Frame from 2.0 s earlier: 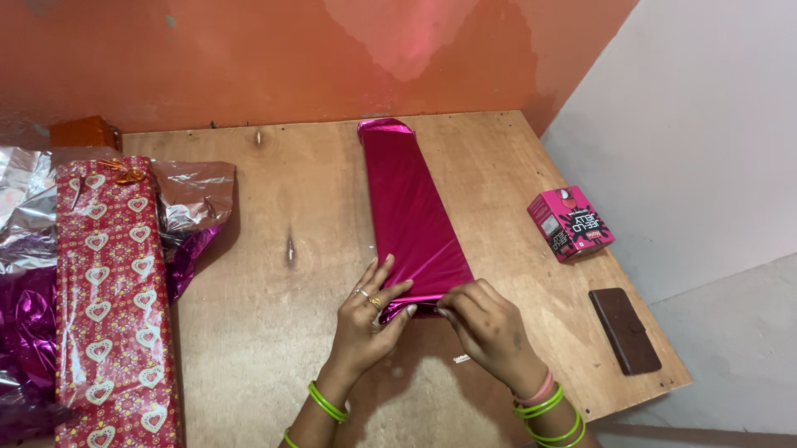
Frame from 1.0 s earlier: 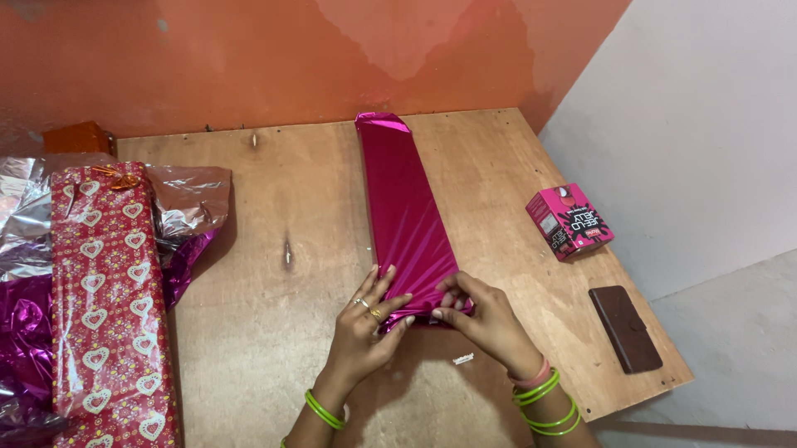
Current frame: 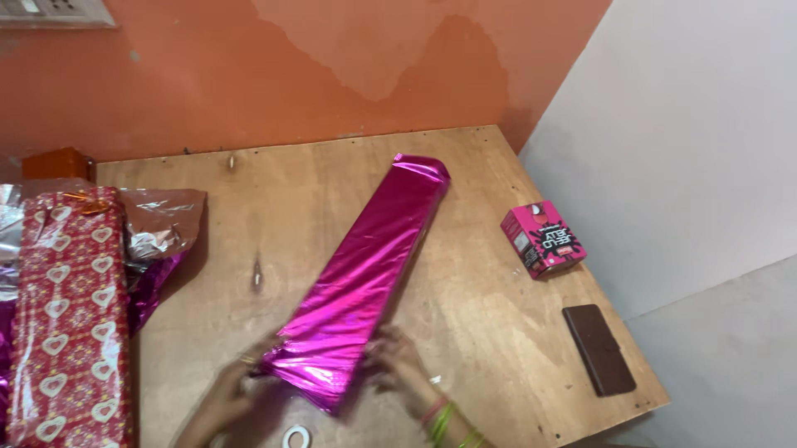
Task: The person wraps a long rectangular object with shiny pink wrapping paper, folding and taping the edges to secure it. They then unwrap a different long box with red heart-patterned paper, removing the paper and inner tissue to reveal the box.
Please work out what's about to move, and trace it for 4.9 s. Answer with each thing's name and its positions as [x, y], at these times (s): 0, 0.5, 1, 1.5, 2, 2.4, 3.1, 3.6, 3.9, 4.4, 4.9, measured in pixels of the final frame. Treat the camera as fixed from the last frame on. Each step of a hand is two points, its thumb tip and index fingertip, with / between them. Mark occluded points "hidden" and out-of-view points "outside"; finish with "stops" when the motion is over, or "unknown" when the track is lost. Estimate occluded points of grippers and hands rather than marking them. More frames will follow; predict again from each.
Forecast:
long box wrapped in shiny pink paper: [364, 274] [336, 281] [349, 277] [486, 223] [394, 256] [374, 269] [379, 267] [367, 272] [362, 268] [369, 258] [382, 246]
left hand: [278, 385]/[282, 341] [373, 312]/[353, 242] [382, 306]/[362, 229] [426, 284]/[394, 227] [338, 316]/[237, 271] [294, 325]/[270, 308] [360, 362]/[360, 343] [359, 372]/[347, 352] [346, 354]/[330, 344] [336, 368]/[322, 364] [393, 322]/[384, 307]
right hand: [374, 350]/[377, 328] [425, 370]/[417, 364] [488, 353]/[482, 342] [509, 265]/[541, 233] [409, 269]/[379, 231] [388, 291]/[384, 257] [422, 318]/[436, 286] [427, 362]/[447, 328] [436, 344]/[443, 328] [472, 321]/[467, 313] [487, 356]/[504, 328]

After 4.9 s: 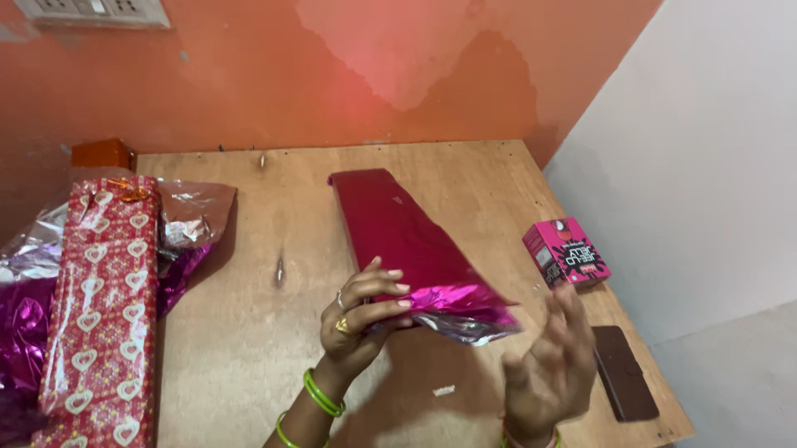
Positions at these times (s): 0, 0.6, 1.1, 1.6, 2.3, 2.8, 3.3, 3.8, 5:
long box wrapped in shiny pink paper: [405, 249] [405, 249] [419, 244] [430, 237] [431, 235] [446, 249] [435, 243] [373, 236] [367, 254]
left hand: [412, 324]/[405, 308] [428, 319]/[425, 312] [443, 312]/[424, 287] [458, 302]/[450, 281] [463, 298]/[465, 281] [488, 315]/[489, 297] [473, 302]/[474, 293] [350, 315]/[335, 285] [346, 344]/[342, 326]
right hand: [507, 359]/[525, 333] [453, 331]/[460, 317] [475, 320]/[483, 305] [449, 337]/[462, 327] [476, 349]/[481, 344] [505, 371]/[509, 363] [600, 429]/[595, 430] [490, 345]/[485, 352] [550, 440]/[561, 444]

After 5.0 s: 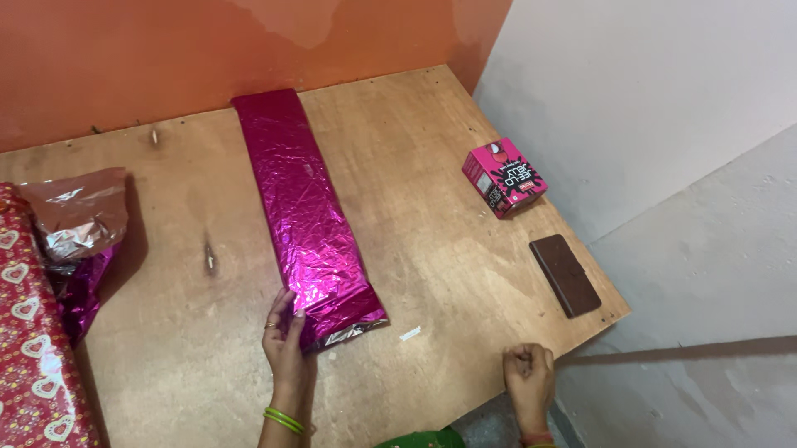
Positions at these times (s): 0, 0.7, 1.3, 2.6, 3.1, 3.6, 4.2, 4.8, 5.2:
left hand: [298, 310]/[291, 293] [278, 332]/[272, 320] [348, 344]/[339, 319] [355, 376]/[362, 365] [309, 365]/[311, 346] [311, 362]/[314, 350] [311, 339]/[311, 333] [313, 334]/[308, 332] [314, 333]/[300, 329]
right hand: [508, 348]/[518, 350] [473, 333]/[474, 311] [387, 335]/[391, 311] [405, 304]/[404, 296] [390, 322]/[377, 313] [388, 327]/[373, 316] [379, 323]/[373, 314] [372, 309]/[373, 303] [369, 309]/[374, 307]

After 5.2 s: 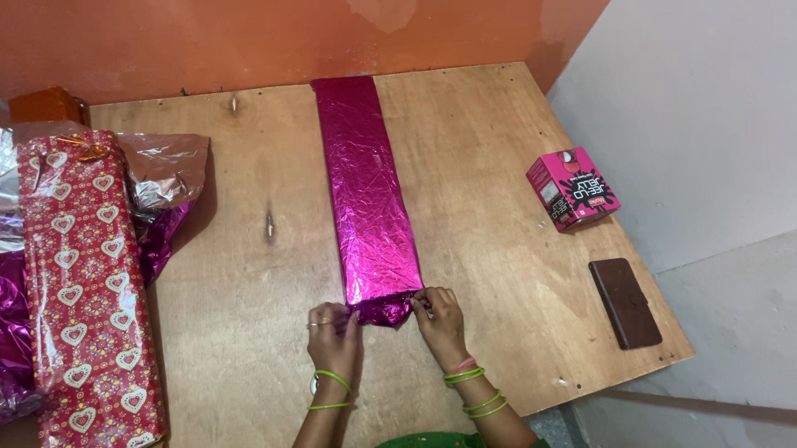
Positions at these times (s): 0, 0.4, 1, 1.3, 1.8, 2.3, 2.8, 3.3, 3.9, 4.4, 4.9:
long box wrapped in shiny pink paper: [366, 197] [366, 196] [365, 198] [365, 196] [366, 194] [370, 193] [375, 191] [377, 188] [374, 184] [372, 186] [385, 192]
left hand: [356, 314]/[345, 308] [357, 313]/[339, 295] [351, 312]/[338, 297] [340, 310]/[336, 303] [339, 310]/[336, 301] [343, 309]/[340, 298] [360, 315]/[361, 303] [359, 303]/[356, 298] [349, 303]/[338, 296] [347, 299]/[345, 274] [381, 287]/[365, 251]
right hand: [412, 300]/[418, 299] [413, 299]/[427, 282] [417, 301]/[422, 292] [423, 301]/[426, 293] [420, 314]/[421, 298] [426, 304]/[421, 295] [440, 298]/[431, 288] [439, 304]/[437, 287] [436, 286]/[439, 277] [433, 285]/[430, 277] [457, 278]/[453, 268]

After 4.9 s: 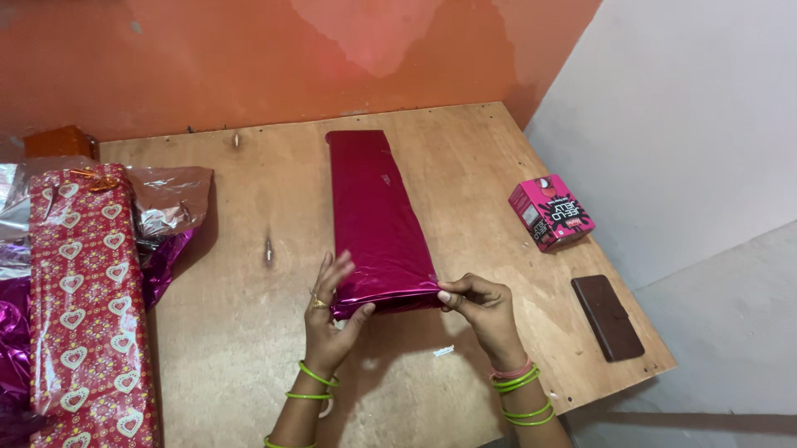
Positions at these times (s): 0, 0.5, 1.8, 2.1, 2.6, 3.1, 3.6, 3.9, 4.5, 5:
long box wrapped in shiny pink paper: [375, 218] [396, 222] [400, 222] [400, 221] [405, 228] [413, 232] [414, 233] [415, 234] [408, 234] [399, 229]
left hand: [372, 305]/[356, 271] [388, 296]/[388, 283] [389, 299]/[386, 285] [388, 298]/[385, 285] [402, 303]/[400, 289] [432, 313]/[429, 296] [439, 314]/[435, 300] [439, 315]/[435, 301] [433, 315]/[431, 302] [416, 316]/[416, 306]
right hand: [443, 296]/[440, 287] [513, 301]/[509, 290] [558, 400]/[560, 393] [556, 400]/[557, 395] [528, 362]/[526, 353] [468, 306]/[470, 293] [468, 321]/[467, 302] [461, 321]/[463, 301] [482, 331]/[474, 308] [442, 319]/[437, 308]

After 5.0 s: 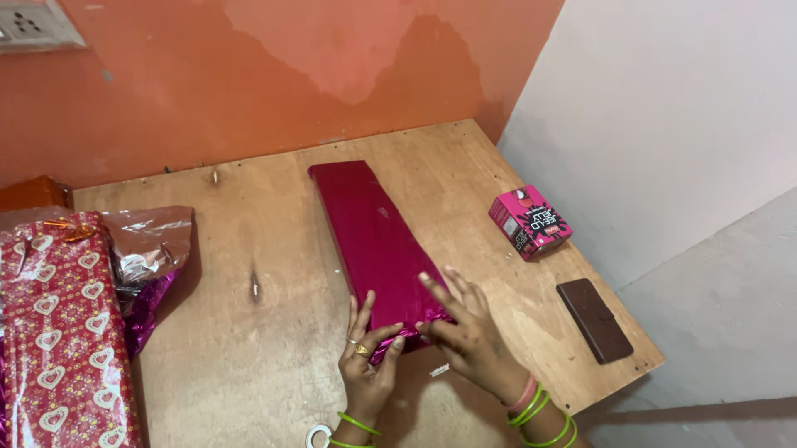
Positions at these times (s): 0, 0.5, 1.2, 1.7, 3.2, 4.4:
long box wrapped in shiny pink paper: [376, 251] [383, 309] [331, 281] [332, 278] [346, 305] [375, 220]
left hand: [400, 337]/[399, 327] [322, 410]/[324, 383] [331, 318]/[314, 290] [346, 311]/[333, 279] [281, 343]/[258, 338] [335, 272]/[341, 254]
right hand: [426, 338]/[420, 327] [439, 295]/[433, 288] [374, 284]/[368, 276] [362, 280]/[360, 276] [495, 285]/[494, 281] [525, 246]/[525, 237]

